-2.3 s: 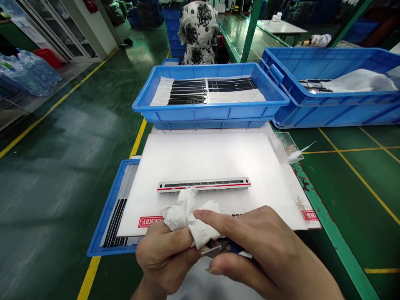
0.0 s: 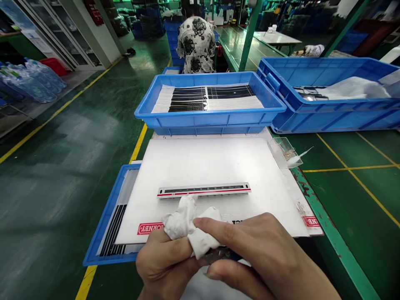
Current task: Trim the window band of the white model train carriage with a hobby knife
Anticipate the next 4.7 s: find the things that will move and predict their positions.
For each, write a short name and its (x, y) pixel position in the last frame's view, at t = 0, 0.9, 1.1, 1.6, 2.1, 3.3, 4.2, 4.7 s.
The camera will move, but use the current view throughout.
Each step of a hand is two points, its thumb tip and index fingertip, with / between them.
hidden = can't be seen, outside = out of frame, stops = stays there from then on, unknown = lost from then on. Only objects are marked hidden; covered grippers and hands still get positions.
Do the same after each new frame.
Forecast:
white cloth: (189, 223) (183, 244) (182, 254) (183, 259) (193, 268) (191, 231) (189, 242) (188, 242)
blue-handled hobby knife: (231, 254) (232, 290) outside outside outside (236, 259) (238, 278) (237, 278)
black window band strip: (212, 253) (209, 281) (209, 291) (211, 298) outside (215, 259) (215, 275) (214, 275)
left hand: (209, 261)/(218, 242) (206, 288)/(217, 264) (206, 297)/(216, 279) outside/(218, 282) outside/(229, 293) (214, 267)/(218, 243) (215, 283)/(221, 259) (214, 279)/(220, 256)
right hand: (215, 276)/(198, 229) outside/(192, 249) outside/(192, 262) outside/(193, 264) outside/(206, 273) (212, 281)/(198, 234) outside/(197, 247) outside/(195, 246)

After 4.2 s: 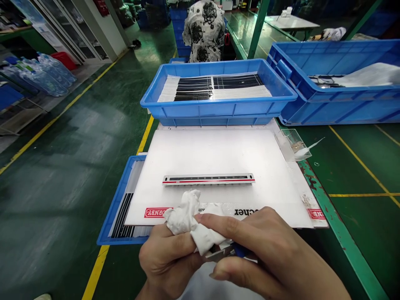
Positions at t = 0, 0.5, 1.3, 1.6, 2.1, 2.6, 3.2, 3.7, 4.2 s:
right hand: (213, 271)/(198, 224) (211, 275)/(197, 221) (211, 267)/(198, 222) (212, 269)/(197, 225) (211, 267)/(196, 223) (208, 268)/(195, 222) (211, 262)/(197, 222) stops

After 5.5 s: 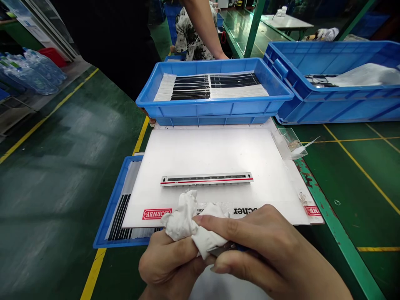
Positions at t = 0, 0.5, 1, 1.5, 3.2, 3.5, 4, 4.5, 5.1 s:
white cloth: (189, 221) (188, 224) (185, 227) (188, 227) (211, 233) (216, 241) (211, 241) (198, 228) (205, 219)
blue-handled hobby knife: (234, 247) (232, 250) (230, 252) (232, 252) (292, 250) (289, 250) (274, 279) (243, 266) (249, 222)
black window band strip: hidden hidden hidden hidden hidden (212, 260) (209, 275) hidden hidden
left hand: (213, 254)/(221, 248) (210, 255)/(217, 252) (209, 254)/(218, 251) (213, 264)/(214, 267) (203, 264)/(222, 275) (218, 277)/(235, 292) (216, 288)/(238, 284) (218, 264)/(230, 253) (213, 254)/(225, 257)
right hand: (211, 271)/(193, 225) (209, 274)/(193, 229) (207, 269)/(191, 230) (206, 270)/(189, 226) (236, 246)/(237, 241) (242, 238)/(239, 253) (242, 283)/(236, 228) (214, 278)/(201, 208) (217, 240)/(211, 231)

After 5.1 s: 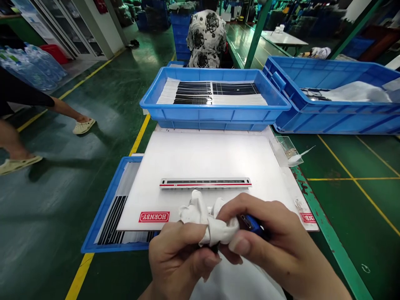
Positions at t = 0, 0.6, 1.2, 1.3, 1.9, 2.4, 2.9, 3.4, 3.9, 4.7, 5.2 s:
white cloth: (209, 221) (204, 215) (200, 216) (200, 216) (200, 220) (199, 220) (199, 221) (200, 223) (200, 224) (200, 225) (201, 227)
blue-handled hobby knife: (252, 224) (247, 246) (246, 251) (246, 251) (246, 254) (245, 253) (246, 253) (248, 257) (249, 258) stops
left hand: (218, 254)/(229, 258) (229, 259)/(226, 243) (227, 261)/(229, 247) (225, 262)/(232, 248) (234, 266)/(238, 256) (231, 258)/(238, 255) (228, 262)/(240, 252) (230, 269)/(238, 257) (227, 264)/(236, 255) (227, 260)/(236, 258) (228, 264)/(238, 259)
right hand: (223, 240)/(214, 233) (226, 260)/(210, 215) (220, 264)/(200, 224) (220, 264)/(201, 224) (221, 274)/(201, 229) (220, 276)/(201, 223) (221, 269)/(201, 228) (223, 273)/(203, 229) (223, 278)/(201, 229) stops

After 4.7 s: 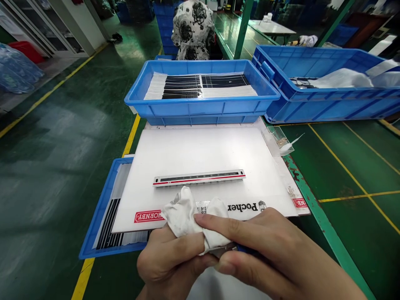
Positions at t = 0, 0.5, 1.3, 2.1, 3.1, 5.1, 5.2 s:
white cloth: (191, 220) (191, 222) (194, 222) (211, 217) hidden hidden hidden
left hand: (218, 251)/(228, 248) (218, 255)/(229, 249) (222, 258)/(226, 257) (211, 235)/(226, 246) unknown
right hand: (214, 267)/(193, 224) (215, 269)/(193, 226) (219, 269)/(194, 221) (219, 225)/(193, 204) unknown

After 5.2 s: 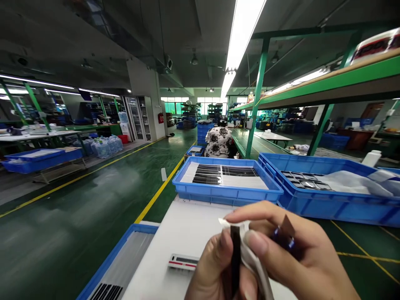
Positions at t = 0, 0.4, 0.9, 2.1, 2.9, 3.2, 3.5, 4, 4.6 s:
white cloth: (252, 258) (262, 280) outside (228, 267) (227, 274) (223, 275) (221, 273) (218, 272) (215, 271)
blue-handled hobby knife: (285, 238) (306, 235) (329, 279) outside outside outside outside outside outside
black window band strip: (236, 257) (235, 250) (241, 267) outside outside outside outside outside outside
left hand: (217, 225)/outside (227, 215)/(254, 284) (234, 228)/outside outside outside outside outside outside outside
right hand: (242, 219)/(227, 217) (251, 218)/(244, 192) (271, 256)/(250, 227) outside/(240, 261) outside/(234, 279) outside/(229, 280) outside/(227, 279) outside/(222, 278) outside/(221, 273)

